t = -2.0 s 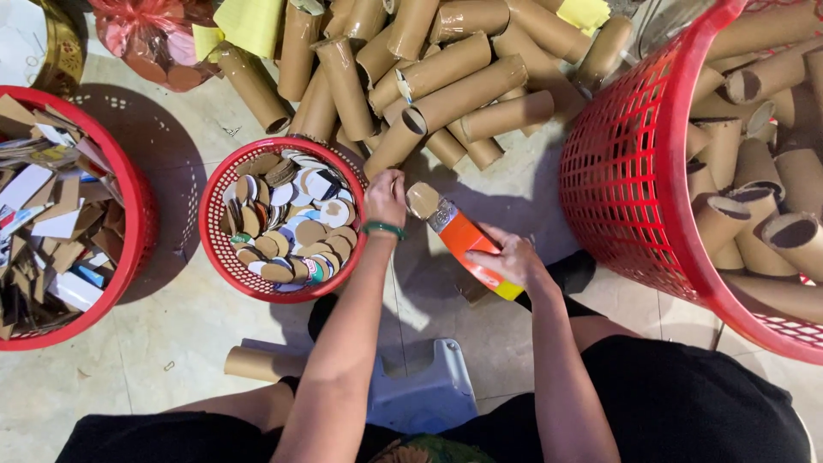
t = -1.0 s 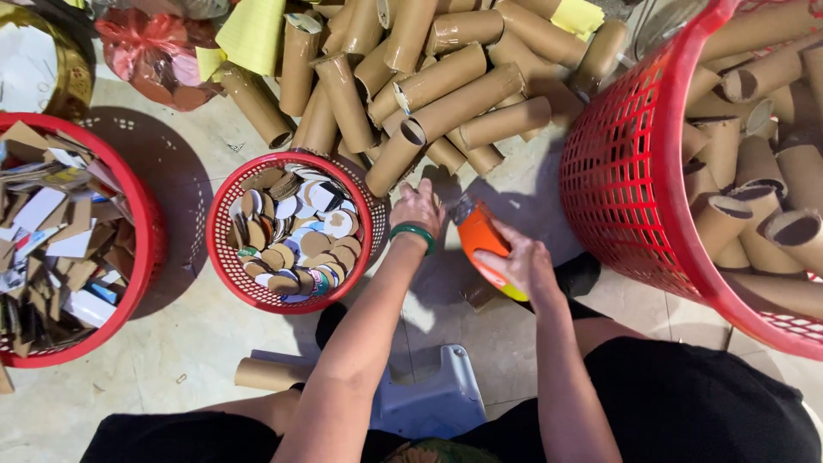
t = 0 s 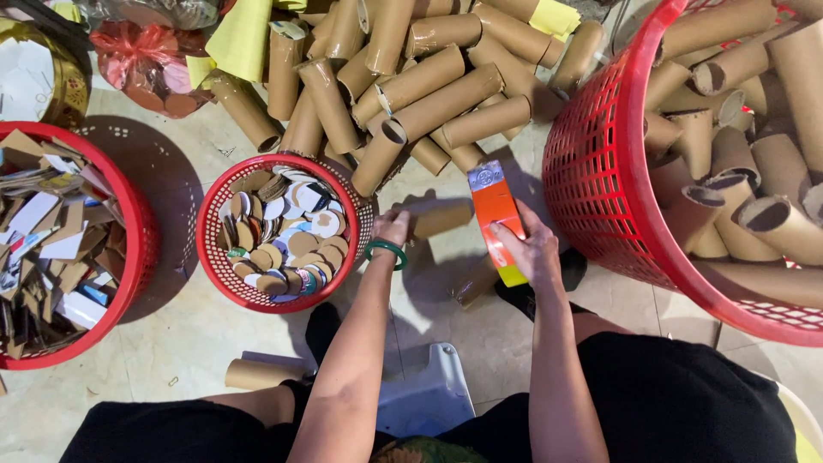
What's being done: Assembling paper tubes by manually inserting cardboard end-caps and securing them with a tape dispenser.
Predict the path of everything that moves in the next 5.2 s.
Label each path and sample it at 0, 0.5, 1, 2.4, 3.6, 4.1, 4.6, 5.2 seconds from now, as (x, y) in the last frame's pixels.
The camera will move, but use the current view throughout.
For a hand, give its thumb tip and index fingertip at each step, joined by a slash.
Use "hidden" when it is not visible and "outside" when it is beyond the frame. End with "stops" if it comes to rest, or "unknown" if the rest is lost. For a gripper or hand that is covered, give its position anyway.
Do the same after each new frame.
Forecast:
orange and yellow tape dispenser: (498, 219) (480, 220) (475, 218) (446, 222) (459, 220) (459, 222) (463, 221) (451, 245)
brown cardboard tube: (436, 217) (431, 256) stops
brown cardboard tube: (428, 154) (427, 159) (417, 176) (391, 216) stops
round cardboard end-cap: hidden hidden hidden (330, 203) (389, 206) (400, 210) stops
left hand: (403, 210)/(397, 209) (451, 204)/(442, 174) (423, 195)/(399, 169) (347, 213)/(314, 197) (371, 196)/(376, 192) (389, 208)/(385, 201) (383, 207)/(381, 201) (402, 185)/(407, 193)
right hand: (495, 227)/(510, 199) (479, 227)/(494, 201) (474, 227)/(487, 198) (445, 231)/(455, 201) (457, 229)/(469, 199) (457, 230)/(470, 202) (465, 232)/(469, 201) (463, 263)/(458, 223)

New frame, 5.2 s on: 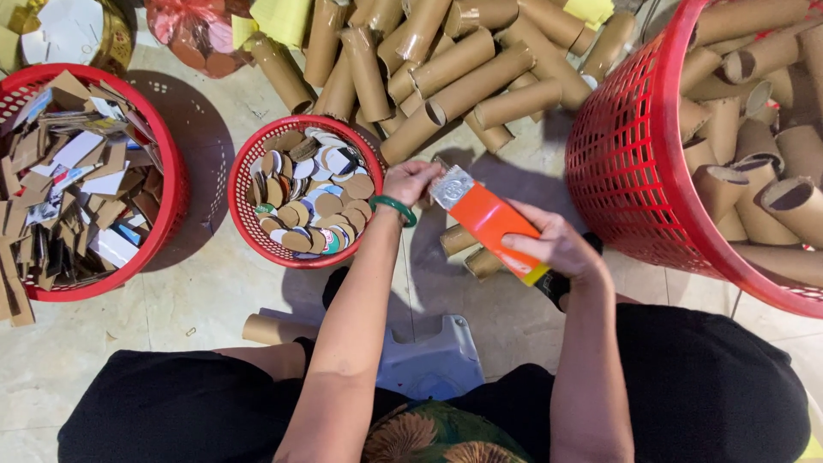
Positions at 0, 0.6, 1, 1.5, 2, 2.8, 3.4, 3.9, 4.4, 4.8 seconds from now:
orange and yellow tape dispenser: (491, 224) (479, 236) (474, 234) (510, 224) (492, 222) (484, 233) (489, 222) (495, 230) (520, 199) (528, 190)
brown cardboard tube: (435, 188) (435, 188) (433, 192) (444, 194) (431, 198) (432, 198) (443, 182) (431, 178) (446, 116) (511, 11)
round cardboard end-cap: (432, 195) (431, 197) (433, 193) (442, 193) (438, 194) (432, 195) (444, 182) hidden hidden hidden
left hand: (438, 168)/(442, 177) (420, 177)/(409, 184) (445, 203)/(429, 170) (434, 208)/(452, 154) (433, 180)/(440, 182) (417, 183)/(420, 173) (453, 182)/(444, 167) (438, 174)/(435, 172) (376, 133)/(391, 133) (455, 49)/(464, 65)
right hand: (503, 240)/(498, 203) (473, 243)/(481, 213) (468, 245)/(477, 213) (512, 237)/(521, 201) (505, 244)/(498, 206) (481, 242)/(491, 213) (470, 245)/(485, 205) (474, 249)/(490, 210) (516, 206)/(531, 180) (525, 197)/(542, 173)

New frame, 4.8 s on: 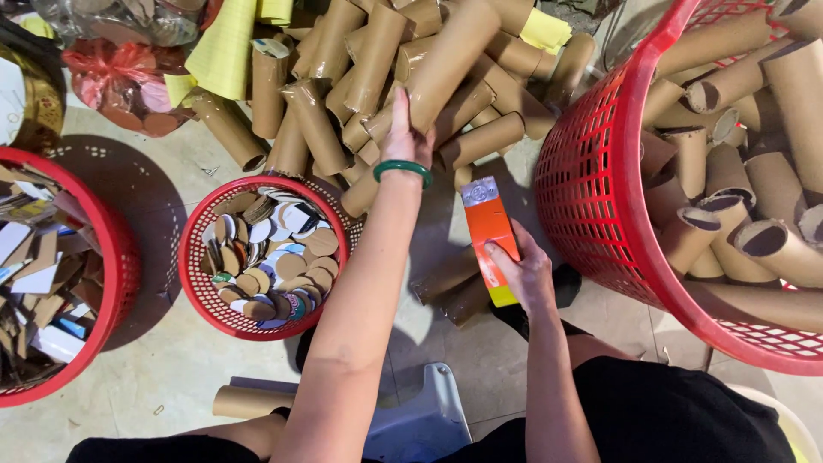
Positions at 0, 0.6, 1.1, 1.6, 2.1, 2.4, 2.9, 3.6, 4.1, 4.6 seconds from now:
orange and yellow tape dispenser: (491, 238) (503, 239) (499, 240) (464, 242) (454, 243) (453, 244) (453, 243) (465, 259) stops
brown cardboard tube: (449, 64) (463, 44) (569, 56) (569, 56) hidden hidden hidden hidden hidden hidden
brown cardboard tube: (482, 140) (482, 140) (468, 153) (409, 217) (408, 228) (401, 233) (401, 233) (401, 233) (401, 233) (401, 241)
round cardboard end-cap: hidden hidden hidden (310, 242) (310, 242) (310, 242) (348, 239) (396, 236) (398, 244) (397, 245)
left hand: (401, 93)/(416, 102) (461, 117)/(422, 102) (447, 177)/(442, 169) (402, 242)/(402, 232) (401, 257)/(399, 247) (320, 235)/(316, 218) (320, 237)/(315, 226) (383, 231)/(380, 225) (394, 246)/(388, 248) (397, 261)/(395, 239)
right hand: (488, 247)/(504, 219) (500, 248)/(516, 224) (496, 248)/(506, 223) (464, 253)/(472, 222) (451, 255)/(458, 224) (449, 253)/(456, 223) (449, 254)/(461, 223) (462, 269)/(472, 235) stops

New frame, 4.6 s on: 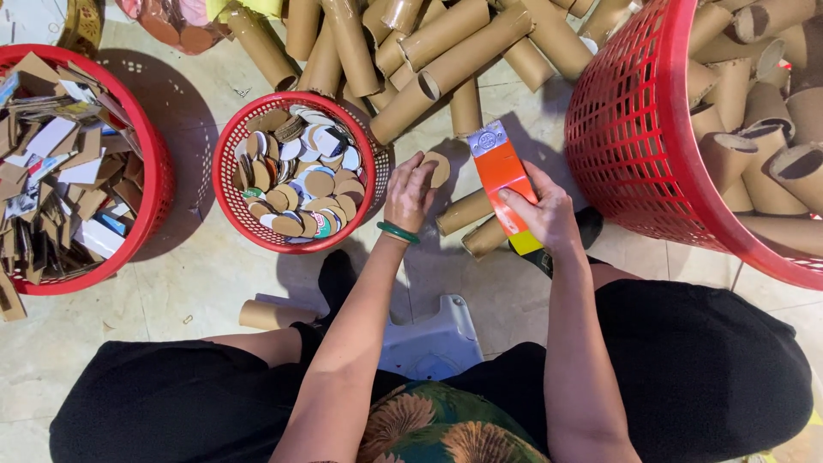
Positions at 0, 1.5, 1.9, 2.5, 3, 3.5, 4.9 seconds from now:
orange and yellow tape dispenser: (505, 184) (482, 214) (484, 214) (500, 203) (497, 201) (526, 218) (484, 196)
brown cardboard tube: (435, 172) (431, 177) (435, 171) (431, 167) (430, 167) (429, 172) (452, 140)
round cardboard end-cap: (435, 168) (430, 175) (435, 167) (431, 165) (430, 159) (429, 169) (451, 138)
left hand: (431, 190)/(432, 164) (411, 159)/(405, 164) (457, 183)/(429, 146) (430, 184)/(432, 129) (438, 164)/(447, 172) (380, 138)/(390, 144) (475, 150)/(447, 119)
right hand: (504, 194)/(516, 163) (478, 221)/(491, 191) (477, 217)/(487, 189) (496, 210)/(508, 175) (511, 225)/(502, 182) (531, 230)/(526, 193) (476, 205)/(494, 176)

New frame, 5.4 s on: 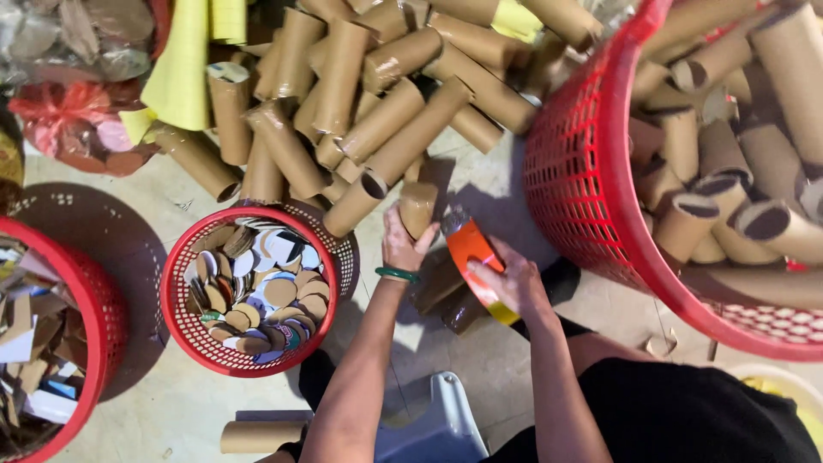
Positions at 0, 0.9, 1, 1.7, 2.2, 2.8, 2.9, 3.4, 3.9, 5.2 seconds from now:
orange and yellow tape dispenser: (477, 264) (513, 229) (515, 232) (479, 229) (465, 248) (453, 259) (452, 256) (443, 264) (453, 267) (461, 271)
brown cardboard tube: (417, 210) (437, 149) (437, 153) hidden hidden hidden hidden hidden hidden hidden
brown cardboard tube: (476, 127) (476, 127) (483, 130) (391, 220) (392, 262) (390, 264) (389, 263) (387, 273) stops
round cardboard end-cap: hidden hidden hidden hidden hidden hidden hidden hidden (303, 264) (387, 247)
left hand: (437, 228)/(400, 202) (467, 159)/(495, 133) (470, 154)/(490, 135) (407, 231)/(378, 204) (409, 260)/(378, 235) (411, 264)/(377, 233) (411, 269)/(372, 233) (327, 263)/(325, 249) (286, 257)/(280, 261) (370, 244)/(363, 236)
right hand: (471, 267)/(486, 236) (514, 237)/(526, 219) (516, 237)/(526, 218) (481, 239)/(488, 213) (465, 256)/(469, 226) (453, 265)/(455, 233) (452, 263)/(456, 229) (443, 275)/(448, 239) (453, 278)/(459, 240) (464, 286)/(465, 246)

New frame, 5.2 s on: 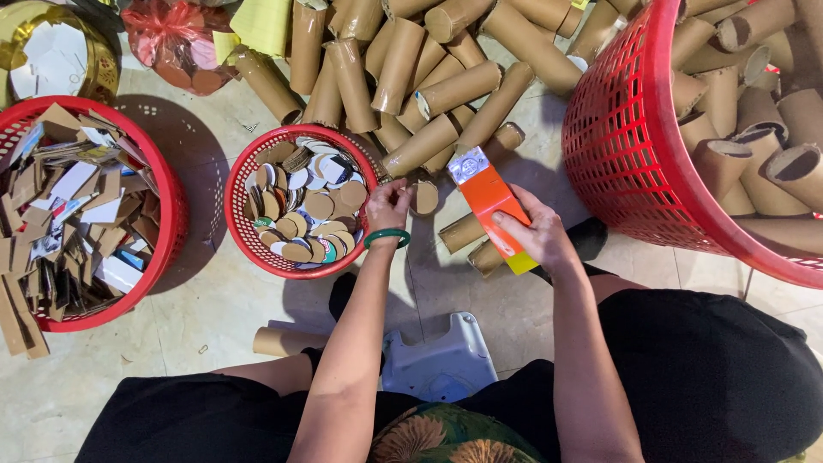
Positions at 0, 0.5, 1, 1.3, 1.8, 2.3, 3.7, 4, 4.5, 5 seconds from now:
orange and yellow tape dispenser: (494, 207) (474, 231) (496, 243) (483, 241) (495, 245) (551, 230) (530, 235) (532, 235) (518, 240) (502, 233)
brown cardboard tube: (423, 199) (415, 197) (420, 198) (420, 198) (420, 198) (426, 184) (436, 195) stops
round cardboard end-cap: (423, 197) (422, 200) (420, 203) (415, 202) (415, 199) (496, 176) (448, 174) (448, 177) (437, 188) (441, 190)
left hand: (409, 191)/(403, 184) (420, 195)/(424, 197) (391, 181)/(385, 183) (385, 179)/(383, 183) (381, 177)/(379, 179) (461, 212)/(471, 174) (443, 212)/(402, 159) (448, 209)/(404, 160) (404, 170)/(401, 168) (411, 176)/(408, 173)
right hand: (496, 218)/(501, 187) (487, 245)/(476, 213) (494, 247)/(498, 220) (479, 247)/(486, 216) (493, 253)/(501, 220) (544, 235)/(560, 204) (530, 243)/(540, 208) (532, 244)/(539, 209) (512, 249)/(521, 215) (492, 238)/(502, 208)

